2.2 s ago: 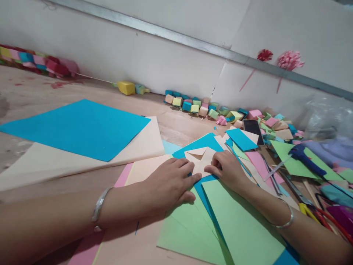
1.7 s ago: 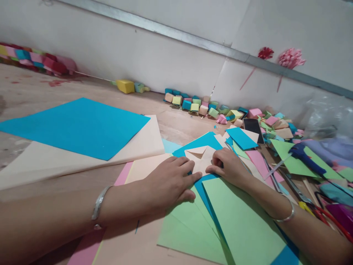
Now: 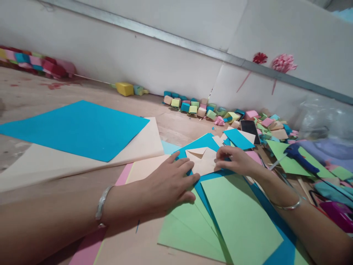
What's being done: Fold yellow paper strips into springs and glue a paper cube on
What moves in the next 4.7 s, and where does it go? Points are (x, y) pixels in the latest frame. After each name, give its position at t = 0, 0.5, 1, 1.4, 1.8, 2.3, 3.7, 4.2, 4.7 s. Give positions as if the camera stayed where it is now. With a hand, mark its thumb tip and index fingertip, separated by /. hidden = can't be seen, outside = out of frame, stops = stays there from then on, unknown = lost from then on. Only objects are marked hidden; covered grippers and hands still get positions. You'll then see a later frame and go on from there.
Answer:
small folded peach paper: (202, 161) (201, 160) (194, 164) stops
left hand: (194, 198)/(197, 179) (192, 175)/(187, 170) (184, 172)/(184, 178) (184, 179)/(183, 185) (192, 178)/(182, 185) (190, 175)/(187, 178) (193, 183)/(199, 179) unknown
right hand: (216, 162)/(218, 161) (218, 161)/(209, 158) (211, 178)/(206, 179) (204, 165)/(208, 169) (204, 166)/(208, 171) (201, 166)/(208, 170) (200, 167)/(206, 167) (201, 171)/(207, 167) (210, 168)/(206, 166)

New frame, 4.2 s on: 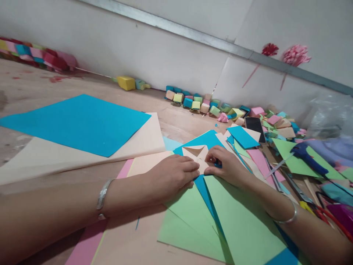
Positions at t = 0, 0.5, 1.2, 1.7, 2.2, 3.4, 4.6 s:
right hand: (203, 169)/(209, 165) (212, 166)/(209, 164) (207, 168)/(208, 164) (207, 169)/(208, 164) (207, 168)/(209, 165) (209, 169)/(196, 167) (209, 171)/(200, 167)

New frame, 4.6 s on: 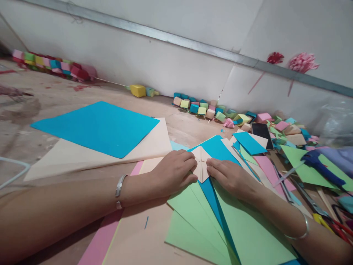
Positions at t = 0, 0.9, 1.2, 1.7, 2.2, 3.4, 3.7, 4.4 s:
small folded peach paper: (201, 163) (202, 164) (203, 161) (203, 163) (202, 166) (201, 165) (202, 167) (204, 169)
left hand: (198, 177)/(192, 173) (195, 173)/(191, 177) (192, 172)/(191, 174) (196, 168)/(191, 173) (194, 162)/(186, 171) (193, 163)/(192, 163) (194, 167)/(200, 160) (191, 164)/(201, 158)
right hand: (215, 175)/(206, 171) (218, 172)/(212, 177) (220, 169)/(215, 174) (214, 169)/(213, 173) (214, 166)/(215, 172) (211, 164)/(211, 159) (210, 164)/(207, 155) (214, 168)/(212, 150)

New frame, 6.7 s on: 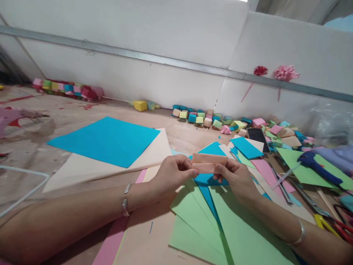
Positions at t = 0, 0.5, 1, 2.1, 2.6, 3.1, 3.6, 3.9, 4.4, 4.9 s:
small folded peach paper: (208, 163) (208, 163) (201, 159) (204, 166) (202, 168) (203, 172) (203, 171) (203, 166) (198, 172) (205, 177)
left hand: (198, 172)/(191, 174) (203, 169)/(196, 166) (196, 159)/(194, 168) (202, 170)/(201, 174) (200, 167)/(201, 175) (199, 175)/(208, 173) (195, 170)/(196, 169) (192, 167)/(193, 149) (204, 172)/(209, 182) (198, 181)/(208, 169)
right hand: (215, 164)/(216, 173) (214, 166)/(216, 174) (217, 165)/(220, 157) (214, 165)/(219, 172) (214, 167)/(216, 172) (212, 173)/(210, 170) (216, 176)/(212, 174) (217, 176)/(210, 175) (211, 188)/(196, 187) (221, 184)/(215, 183)

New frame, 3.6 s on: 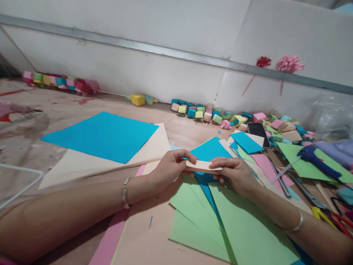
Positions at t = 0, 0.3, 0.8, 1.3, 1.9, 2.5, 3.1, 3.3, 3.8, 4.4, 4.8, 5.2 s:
small folded peach paper: (202, 166) (203, 161) (197, 167) (204, 172) (206, 175) (208, 182) (211, 181) (211, 180) (213, 184) (208, 182) (211, 179) (210, 178)
left hand: (194, 166)/(195, 164) (191, 162)/(192, 144) (204, 167)/(208, 177) (197, 176)/(207, 164) (200, 182)/(209, 174) (203, 190)/(211, 181) (205, 190)/(211, 188) (203, 189)/(210, 188) (202, 194)/(217, 184) (205, 190)/(211, 184) (201, 183)/(211, 172) (201, 181)/(211, 170)
right hand: (216, 171)/(211, 169) (216, 170)/(210, 170) (210, 183)/(195, 182) (220, 179)/(214, 178) (215, 180)/(210, 180) (220, 186)/(216, 188) (220, 186)/(216, 186) (220, 185)/(214, 181) (218, 186)/(229, 194) (222, 185)/(216, 187) (218, 184)/(227, 183) (220, 182)/(222, 186)

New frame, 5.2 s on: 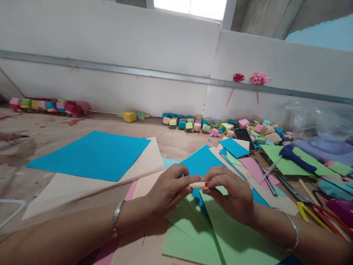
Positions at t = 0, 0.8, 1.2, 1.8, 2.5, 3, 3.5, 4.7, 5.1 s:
small folded peach paper: (199, 185) (199, 196) (198, 197) (199, 187) (201, 198) (199, 196) (198, 195) (198, 192) (199, 197)
left hand: (191, 190)/(201, 178) (197, 201)/(198, 196) (199, 201)/(195, 200) (194, 213)/(196, 209) (191, 201)/(195, 208) (191, 203)/(196, 206) (188, 205)/(195, 204) (197, 196)/(196, 194) (199, 200)/(199, 197)
right hand: (207, 188)/(209, 192) (205, 201)/(201, 205) (204, 200)/(200, 204) (218, 225)/(202, 212) (205, 202)/(201, 198) (201, 201)/(202, 190) (203, 199)/(204, 200) (206, 196)/(204, 200) (206, 195)/(203, 201)

